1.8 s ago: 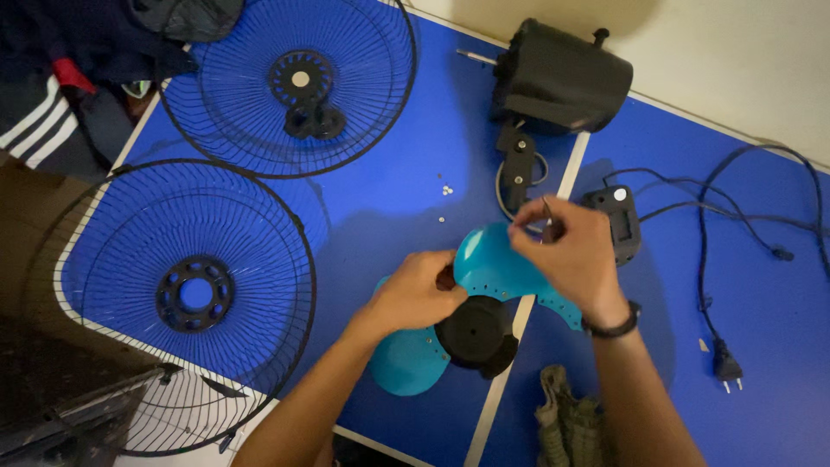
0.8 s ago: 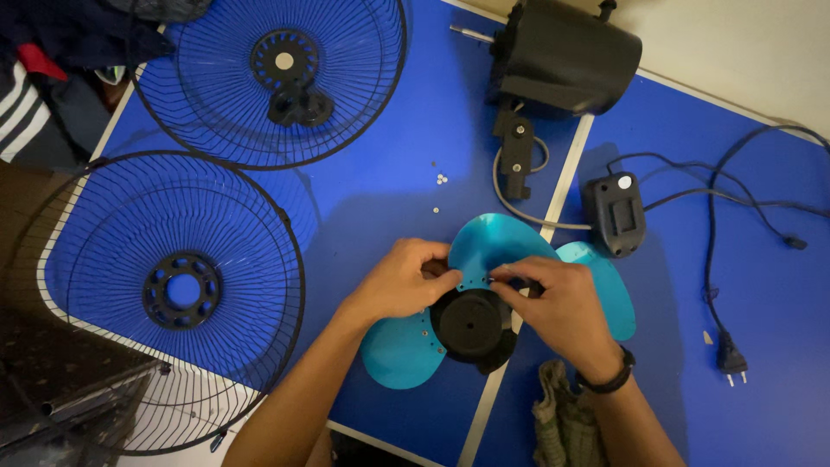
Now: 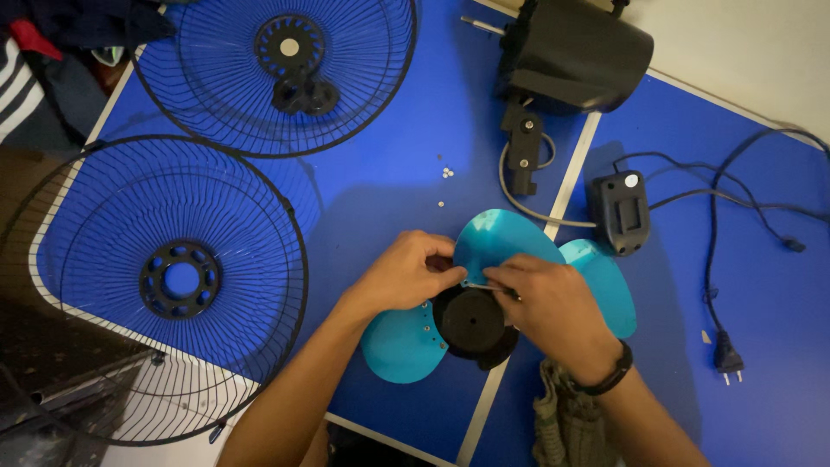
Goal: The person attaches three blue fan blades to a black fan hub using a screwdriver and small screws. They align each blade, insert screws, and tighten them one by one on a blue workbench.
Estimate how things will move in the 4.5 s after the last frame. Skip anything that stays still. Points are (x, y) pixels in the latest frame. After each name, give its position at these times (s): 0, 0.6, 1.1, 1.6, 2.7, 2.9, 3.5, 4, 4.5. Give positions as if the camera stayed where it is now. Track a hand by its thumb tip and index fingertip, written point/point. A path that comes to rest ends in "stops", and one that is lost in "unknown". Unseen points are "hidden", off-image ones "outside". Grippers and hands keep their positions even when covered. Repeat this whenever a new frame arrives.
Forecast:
small black-handled screwdriver: (506, 291) (501, 287) (495, 281) (490, 287) (503, 288) (529, 277) (556, 271) (531, 274) (516, 273)
right hand: (494, 291)/(489, 274) (490, 286)/(489, 274) (497, 287)/(492, 278) (498, 285)/(492, 273) (493, 295)/(504, 275) (528, 297)/(523, 269) (546, 285)/(548, 259) (520, 284)/(526, 261) (508, 284)/(512, 256)

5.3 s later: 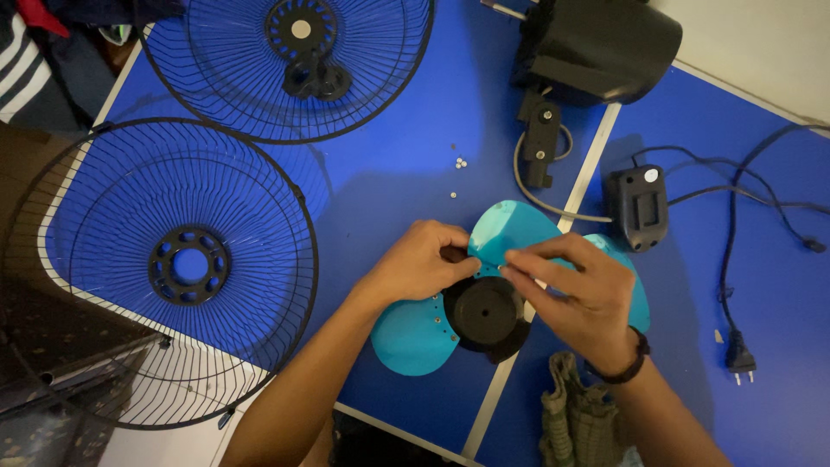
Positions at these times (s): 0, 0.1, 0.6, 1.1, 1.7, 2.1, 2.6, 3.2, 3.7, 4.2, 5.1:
blue fan blade: (621, 278) (621, 278) (621, 278) (621, 278) (621, 278) (637, 287) stops
left hand: (477, 264)/(478, 258) (478, 264)/(480, 256) (475, 264)/(476, 259) (476, 264)/(476, 257) (477, 271)/(478, 225) (518, 337)/(489, 285) (511, 360)/(490, 281) (511, 361)/(487, 284) (507, 360)/(484, 282) stops
right hand: (507, 272)/(512, 254) (510, 266)/(519, 248) (519, 269)/(521, 247) (525, 275)/(518, 248) (528, 274)/(535, 246) (527, 276)/(532, 249) (530, 282)/(524, 256) (498, 267)/(509, 251) (519, 260)/(520, 236) (504, 262)/(523, 245) (500, 260)/(521, 250)

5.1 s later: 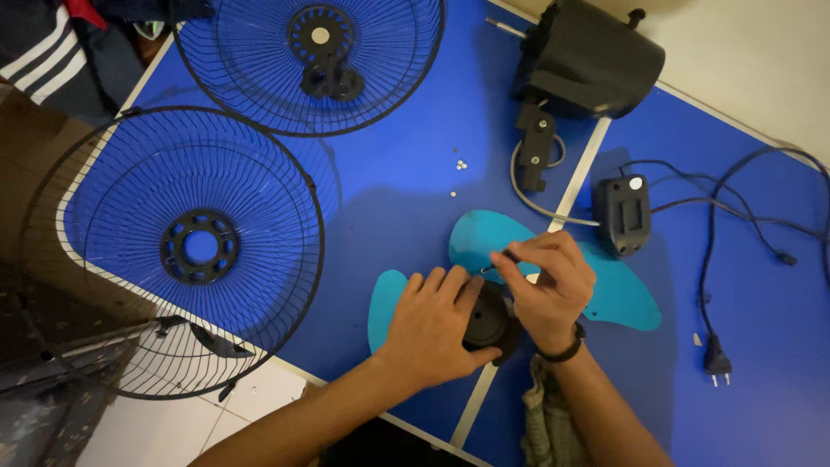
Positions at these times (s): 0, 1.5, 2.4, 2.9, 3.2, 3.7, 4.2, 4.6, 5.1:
blue fan blade: (494, 244) (493, 242) (496, 240) (496, 238) (498, 236) (496, 240) (500, 242) (513, 248) (526, 254)
small black-handled screwdriver: (503, 261) (503, 254) (494, 252) (511, 249) (499, 253) (503, 249) (512, 247) (579, 226) (459, 202)
left hand: (494, 355)/(476, 280) (494, 356)/(477, 280) (492, 355)/(477, 284) (491, 353)/(477, 277) (490, 349)/(477, 276) (490, 354)/(477, 280) (488, 354)/(480, 280) (476, 350)/(484, 277) (483, 349)/(488, 279)
right hand: (493, 255)/(512, 245) (510, 254)/(525, 238) (492, 258)/(501, 246) (510, 252)/(528, 236) (505, 257)/(509, 240) (503, 253)/(511, 236) (516, 255)/(525, 231) (563, 219)/(571, 195) (461, 204)/(460, 203)

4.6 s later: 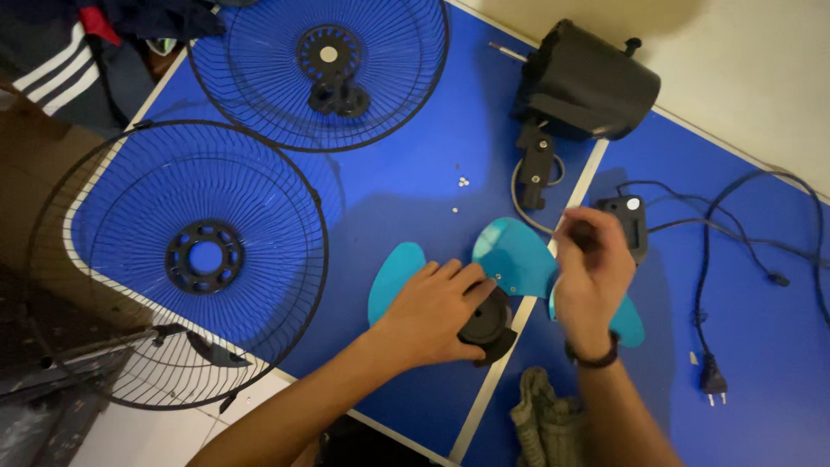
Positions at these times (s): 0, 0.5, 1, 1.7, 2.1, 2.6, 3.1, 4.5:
blue fan blade: (514, 257) (526, 262) (527, 271) (534, 250) stops
small black-handled screwdriver: (576, 235) (462, 213) (504, 225) (537, 279) (532, 280) (529, 284) (522, 284) (525, 276)
small silver screw: (455, 210) (456, 208) (481, 208) (504, 265) (501, 262) (493, 274) stops
left hand: (478, 355)/(486, 285) (485, 355)/(490, 286) (495, 357)/(490, 288) (498, 264)/(491, 251) (494, 264)/(483, 262) stops
right hand: (561, 228)/(568, 206) (464, 215)/(462, 214) (491, 222)/(485, 214) (511, 275)/(508, 261) (507, 275)/(507, 259) (502, 284)/(499, 270) (497, 282)/(494, 268) (497, 277)/(499, 268)

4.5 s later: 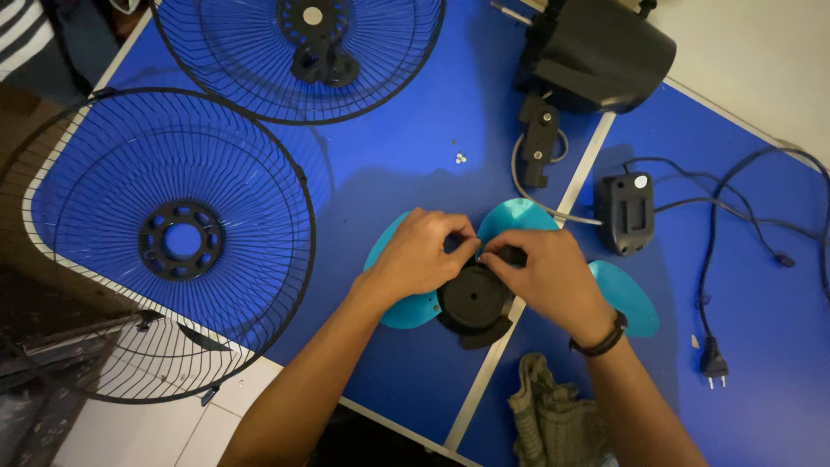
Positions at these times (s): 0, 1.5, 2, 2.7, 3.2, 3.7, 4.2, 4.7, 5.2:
small black-handled screwdriver: (514, 257) (532, 279) (533, 277) (534, 278) (536, 267) (522, 236) (529, 248) (523, 251) (504, 264)
right hand: (484, 258)/(486, 247) (478, 258)/(495, 263) (474, 255)/(491, 259) (477, 257)/(493, 261) (482, 256)/(494, 256) (511, 248)/(504, 219) (522, 251)/(541, 221) (516, 254)/(537, 224) (489, 269)/(493, 241)

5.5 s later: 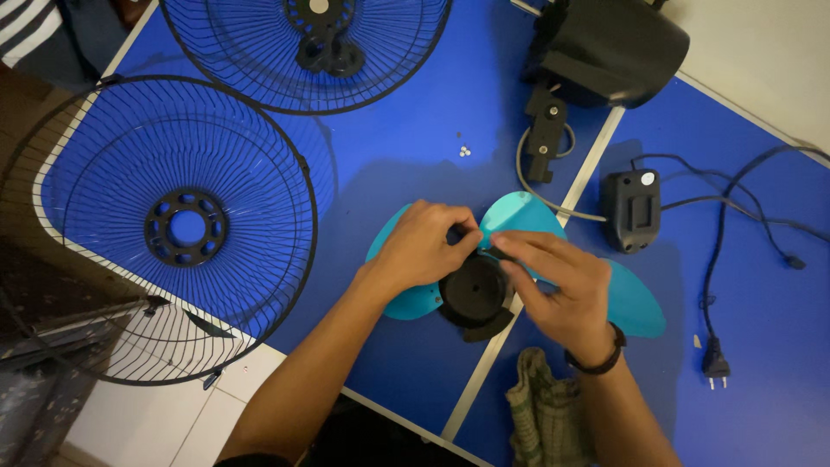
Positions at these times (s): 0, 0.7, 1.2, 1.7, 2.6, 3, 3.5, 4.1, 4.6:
right hand: (501, 261)/(500, 235) (504, 249)/(502, 230) (512, 255)/(509, 236) (509, 244)/(526, 235) (486, 253)/(498, 236) (513, 248)/(510, 220) (492, 247)/(502, 228) (496, 244)/(500, 218) (491, 235)/(507, 221)

